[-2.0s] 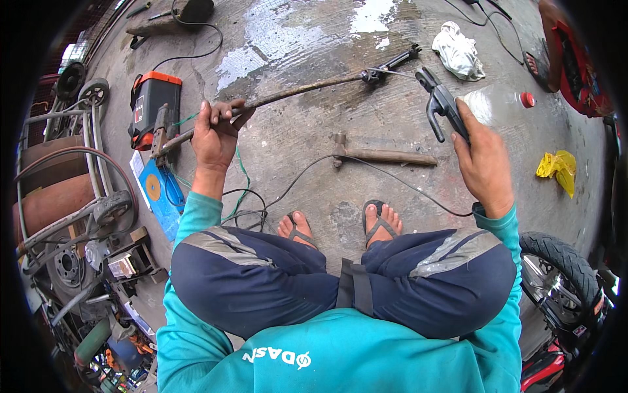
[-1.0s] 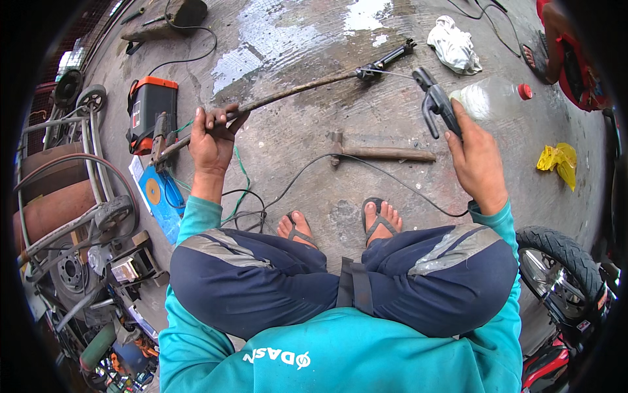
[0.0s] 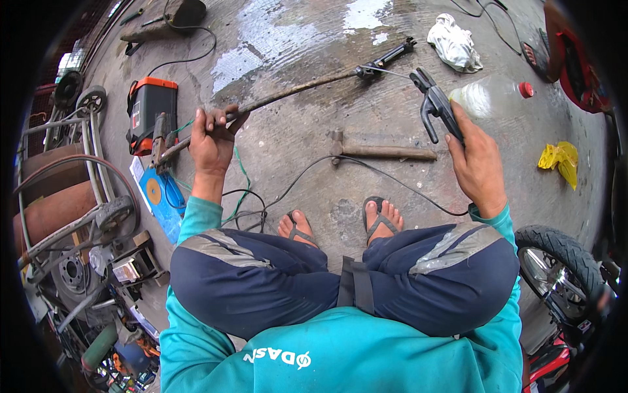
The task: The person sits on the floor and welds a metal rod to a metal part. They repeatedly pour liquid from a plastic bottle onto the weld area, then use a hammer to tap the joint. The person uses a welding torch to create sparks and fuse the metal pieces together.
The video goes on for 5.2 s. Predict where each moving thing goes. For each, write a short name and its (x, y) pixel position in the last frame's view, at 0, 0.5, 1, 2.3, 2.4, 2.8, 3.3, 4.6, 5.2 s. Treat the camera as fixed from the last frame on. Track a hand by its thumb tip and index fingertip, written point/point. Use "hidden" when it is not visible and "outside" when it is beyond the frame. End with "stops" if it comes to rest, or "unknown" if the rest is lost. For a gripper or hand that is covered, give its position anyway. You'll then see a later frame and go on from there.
right hand: (453, 138)/(455, 101) (454, 138)/(456, 102) (450, 135)/(454, 99) (446, 129)/(449, 97) (447, 130)/(449, 98) (446, 129)/(449, 97) (447, 126)/(450, 95) (445, 130)/(448, 98) (442, 129)/(446, 99)

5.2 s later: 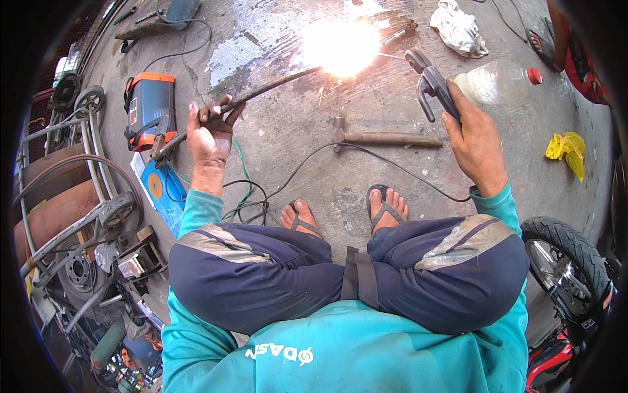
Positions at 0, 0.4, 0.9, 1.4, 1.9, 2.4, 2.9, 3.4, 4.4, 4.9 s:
left hand: (191, 105)/(202, 122) (192, 105)/(203, 121) (191, 105)/(203, 123) (192, 105)/(202, 123) (192, 109)/(205, 109) (189, 112)/(205, 120) (189, 111)/(205, 121) (203, 111)/(206, 113) (215, 118)/(213, 109) (212, 118)/(217, 109)

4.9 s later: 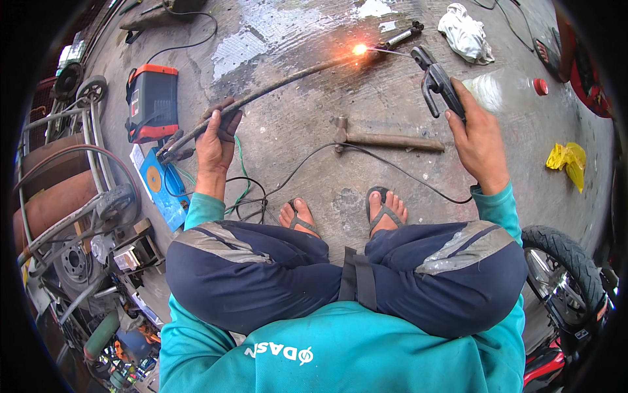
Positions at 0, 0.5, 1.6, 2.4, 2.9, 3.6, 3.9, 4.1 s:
black welding electrode holder: (440, 81) (432, 77) (426, 76) (430, 75) (427, 74) stops
right hand: (452, 112)/(455, 81) (446, 107)/(447, 75) (441, 105)/(440, 72) (443, 105)/(443, 72) (443, 104)/(443, 71) (438, 100)/(439, 69) stops

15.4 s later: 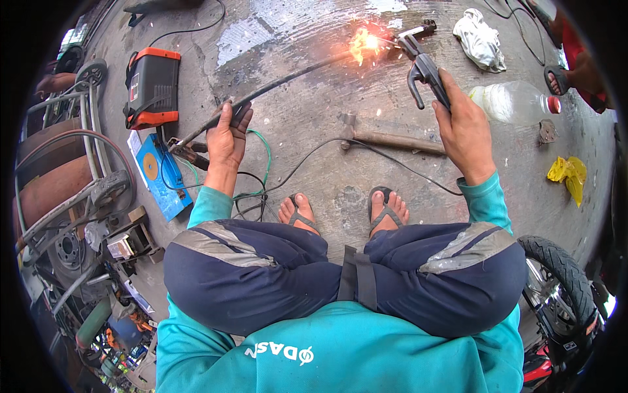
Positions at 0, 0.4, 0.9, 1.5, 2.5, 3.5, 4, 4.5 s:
long metal rod with jointed end: (289, 78) (288, 77) (287, 80) (288, 78) (289, 80) (302, 72) (299, 77) (297, 80)
black welding electrode holder: (426, 72) (430, 71) (428, 77) (423, 93) (417, 100) (490, 223) hidden hidden
clear plastic bottle with red cap: (514, 103) (514, 103) (514, 103) (514, 103) (514, 103) (514, 103) (512, 91) (443, 99)
left hand: (224, 106)/(231, 103) (221, 108)/(227, 105) (220, 112)/(224, 107) (223, 111)/(225, 106) (225, 114)/(229, 107) (218, 113)/(223, 110) (226, 115)/(230, 112) (231, 117)/(235, 111)
right hand: (438, 104)/(443, 69) (442, 103)/(448, 72) (442, 112)/(449, 91) (432, 118)/(440, 101) (427, 124)/(433, 107) (477, 231)/(485, 241) (486, 89)/(515, 89) (446, 124)/(461, 89)

